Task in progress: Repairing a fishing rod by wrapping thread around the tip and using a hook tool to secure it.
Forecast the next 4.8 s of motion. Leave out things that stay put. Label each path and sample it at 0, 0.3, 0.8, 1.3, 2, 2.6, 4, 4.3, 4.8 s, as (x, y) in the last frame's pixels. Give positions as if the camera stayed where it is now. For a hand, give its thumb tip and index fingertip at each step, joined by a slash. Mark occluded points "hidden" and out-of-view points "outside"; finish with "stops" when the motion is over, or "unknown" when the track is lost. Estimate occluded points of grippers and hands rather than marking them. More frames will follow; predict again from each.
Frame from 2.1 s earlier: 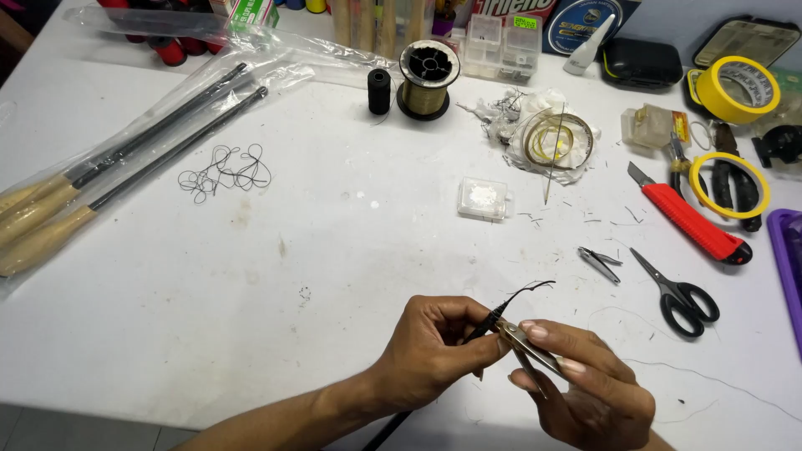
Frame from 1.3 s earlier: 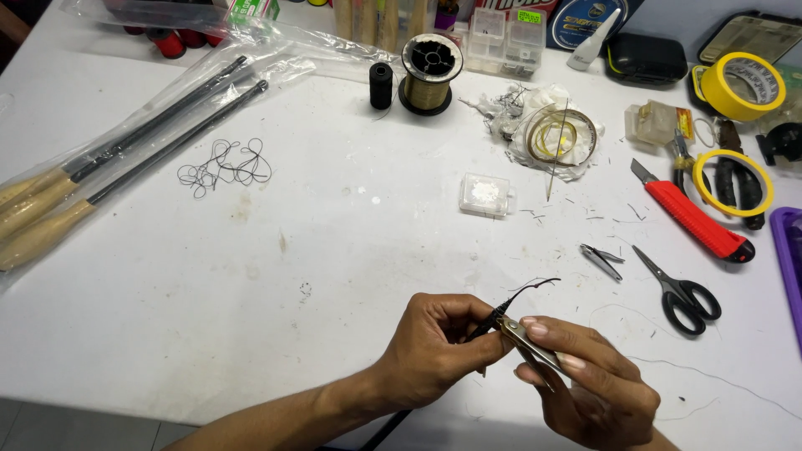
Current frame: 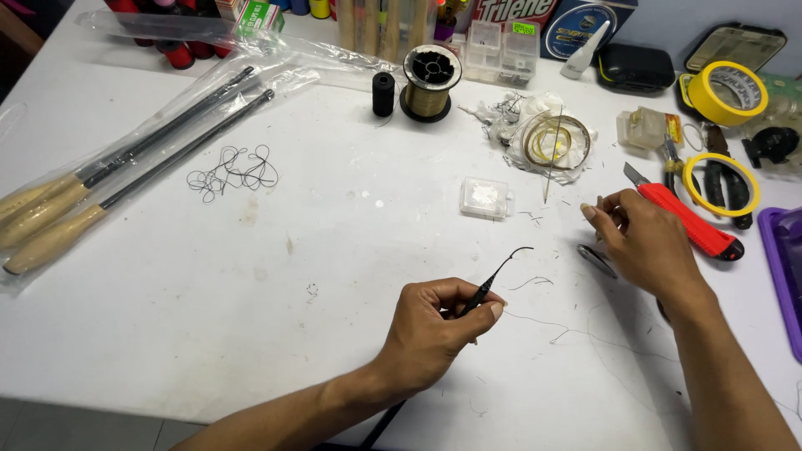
black fishing rod: (469, 308) (467, 307) (467, 302) (484, 304) (470, 342) (458, 343) (486, 332) (496, 331) (498, 318)
long thin wrapping thread: (589, 335) (589, 335) (673, 367) (506, 311) (665, 384) (645, 381) (680, 387) (690, 388) (703, 381)
left hand: (499, 307)/(504, 310) (499, 307)/(502, 310) (499, 302)/(500, 309) (490, 314)/(480, 282) (479, 306)/(484, 282) (446, 247)/(449, 239) (483, 355)/(473, 364) (497, 349)/(519, 291) (498, 335)/(521, 289)
right hand: (588, 211)/(603, 217) (585, 190)/(604, 190) (529, 309)/(501, 302) (529, 310)/(518, 317) (510, 329)/(497, 340) (497, 312)/(485, 315) (538, 294)/(530, 304) (547, 305)/(535, 307) (558, 278)/(545, 276)

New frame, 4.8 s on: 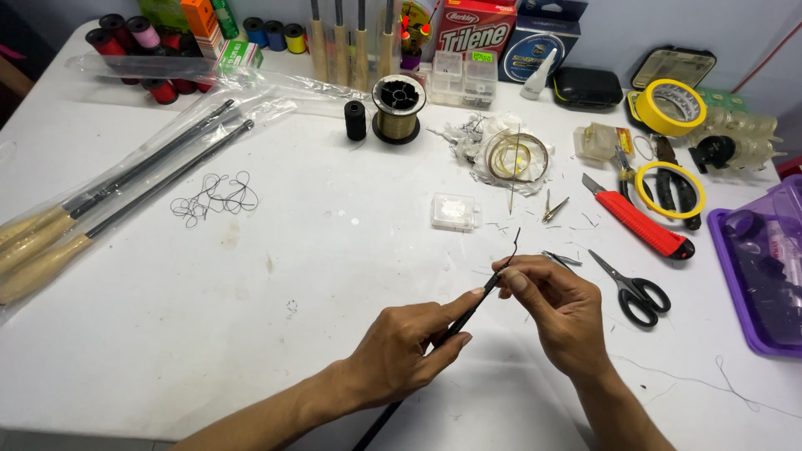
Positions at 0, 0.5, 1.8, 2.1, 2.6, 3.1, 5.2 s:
black fishing rod: (461, 321) (456, 310) (437, 292) (427, 286) (411, 285) (408, 283) (409, 296)
long thin wrapping thread: (639, 365) (622, 349) (476, 276) (486, 269) (504, 260) (495, 263) (495, 254)
left hand: (462, 337)/(478, 292) (466, 321)/(463, 308) (444, 301)/(441, 295) (432, 296)/(428, 289) (416, 294)/(411, 286) (414, 292)/(408, 282) (410, 305)/(408, 302)
right hand: (513, 280)/(502, 279) (490, 283)/(478, 286) (491, 282)/(488, 288) (499, 274)/(497, 277) (517, 264)/(514, 265) (503, 264)/(505, 265) (502, 256)/(504, 256)

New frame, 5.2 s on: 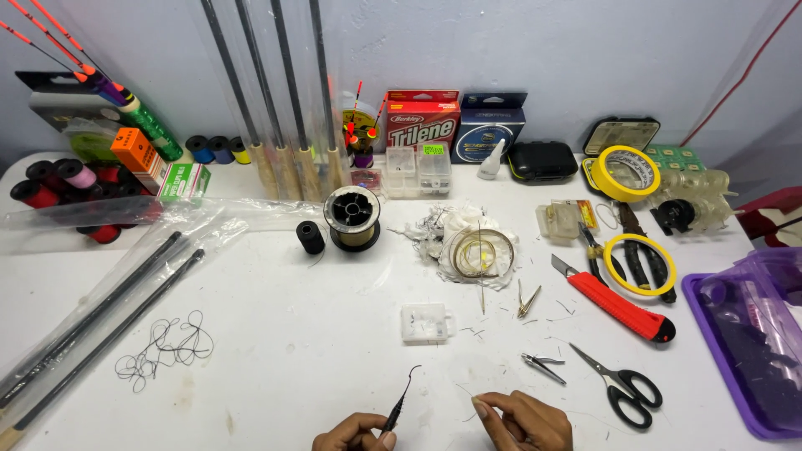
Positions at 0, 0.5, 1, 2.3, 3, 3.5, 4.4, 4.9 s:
black fishing rod: (390, 423) (386, 420) (382, 417) (426, 442) outside outside outside outside
long thin wrapping thread: (470, 397) (462, 400) (470, 396) (474, 439) outside outside outside outside
right hand: (477, 400)/(480, 398) (476, 407)/(468, 408) (478, 403)/(478, 403) outside/(491, 450) outside outside outside/(471, 409) outside

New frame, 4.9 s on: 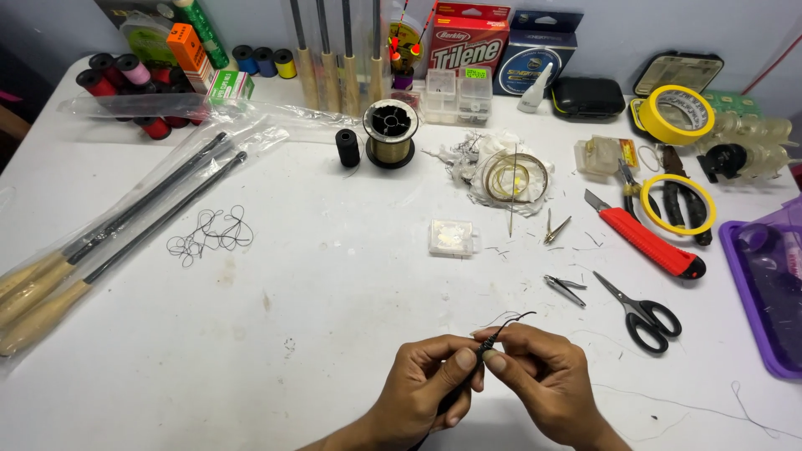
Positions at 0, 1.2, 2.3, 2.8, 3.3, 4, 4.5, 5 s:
black fishing rod: (477, 356) (472, 357) (466, 356) (468, 356) (467, 358) (475, 373) (462, 387) (451, 370)
left hand: (468, 354)/(489, 360) (464, 353)/(465, 356) (458, 352)/(457, 355) (460, 352)/(461, 354) (460, 355)/(459, 358) (466, 360)/(465, 368) (473, 381)/(471, 359) (466, 360)/(465, 346)
right hand: (489, 359)/(478, 337) (503, 361)/(506, 346) (500, 365)/(490, 359) (497, 369)/(485, 365) (495, 373)/(486, 365) (494, 370)/(482, 364) (496, 364)/(487, 356) (510, 357)/(498, 361)

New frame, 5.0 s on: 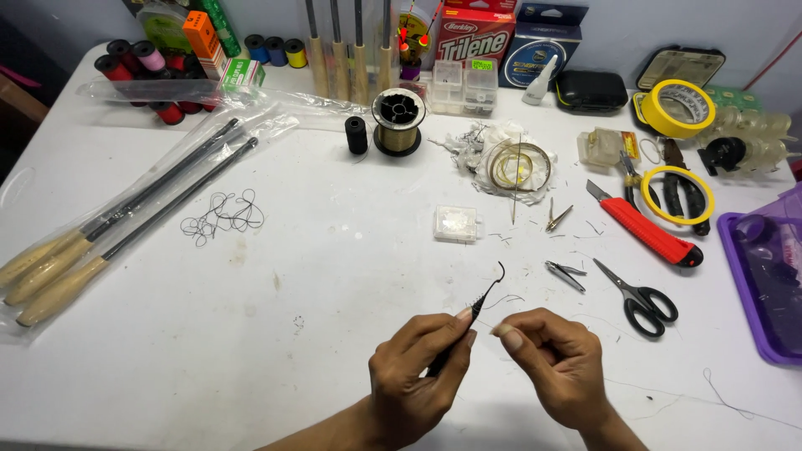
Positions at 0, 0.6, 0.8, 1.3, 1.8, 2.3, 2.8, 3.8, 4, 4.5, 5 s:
black fishing rod: (454, 341) (452, 307) (450, 302) (449, 310) (455, 309) (454, 315) (457, 312) (459, 314) (460, 315) (465, 318) (460, 312)
long thin wrapping thread: (489, 326) (506, 318) (508, 317) (508, 325) (512, 326) (510, 326) (512, 326) (510, 328) stops
left hand: (468, 333)/(467, 318) (456, 322)/(458, 296) (446, 314)/(455, 291) (453, 324)/(454, 302) (448, 320)/(464, 307) (460, 330)/(470, 307) (452, 322)/(477, 303) (455, 326)/(465, 314) (451, 323)/(477, 310) (457, 327)/(479, 313) (453, 324)/(473, 311)
right hand: (509, 334)/(498, 338) (538, 330)/(530, 335) (542, 330)/(537, 336) (543, 339)/(538, 341) (547, 337)/(541, 338) (547, 336)/(539, 337) (544, 337)/(539, 338) (544, 336)/(539, 335) (539, 338)/(534, 337) stops

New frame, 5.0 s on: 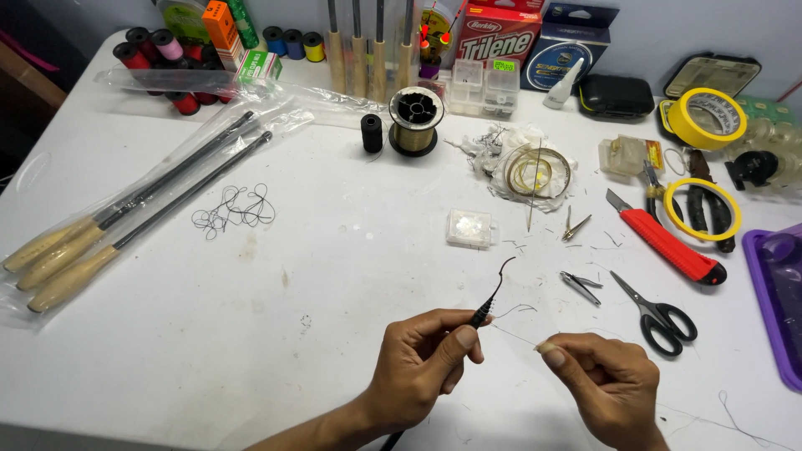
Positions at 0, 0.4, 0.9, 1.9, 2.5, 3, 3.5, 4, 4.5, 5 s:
black fishing rod: (476, 322) (464, 323) (478, 321) (475, 323) (472, 323) (477, 324) (471, 332) (474, 332) (477, 342) (476, 340)
left hand: (469, 333)/(489, 321) (479, 334)/(471, 311) (470, 330)/(486, 317) (473, 337)/(473, 333) (478, 340)/(480, 314) (477, 339)/(484, 321) (485, 345)/(466, 334) (486, 346)/(476, 328) (497, 359)/(488, 328) (492, 352)/(479, 332)
right hand: (549, 352)/(544, 350) (550, 355)/(542, 362) (557, 348)/(549, 348) (557, 352)/(551, 351) (560, 359)/(554, 357) (563, 357)/(558, 360) (559, 358)/(552, 360) stops

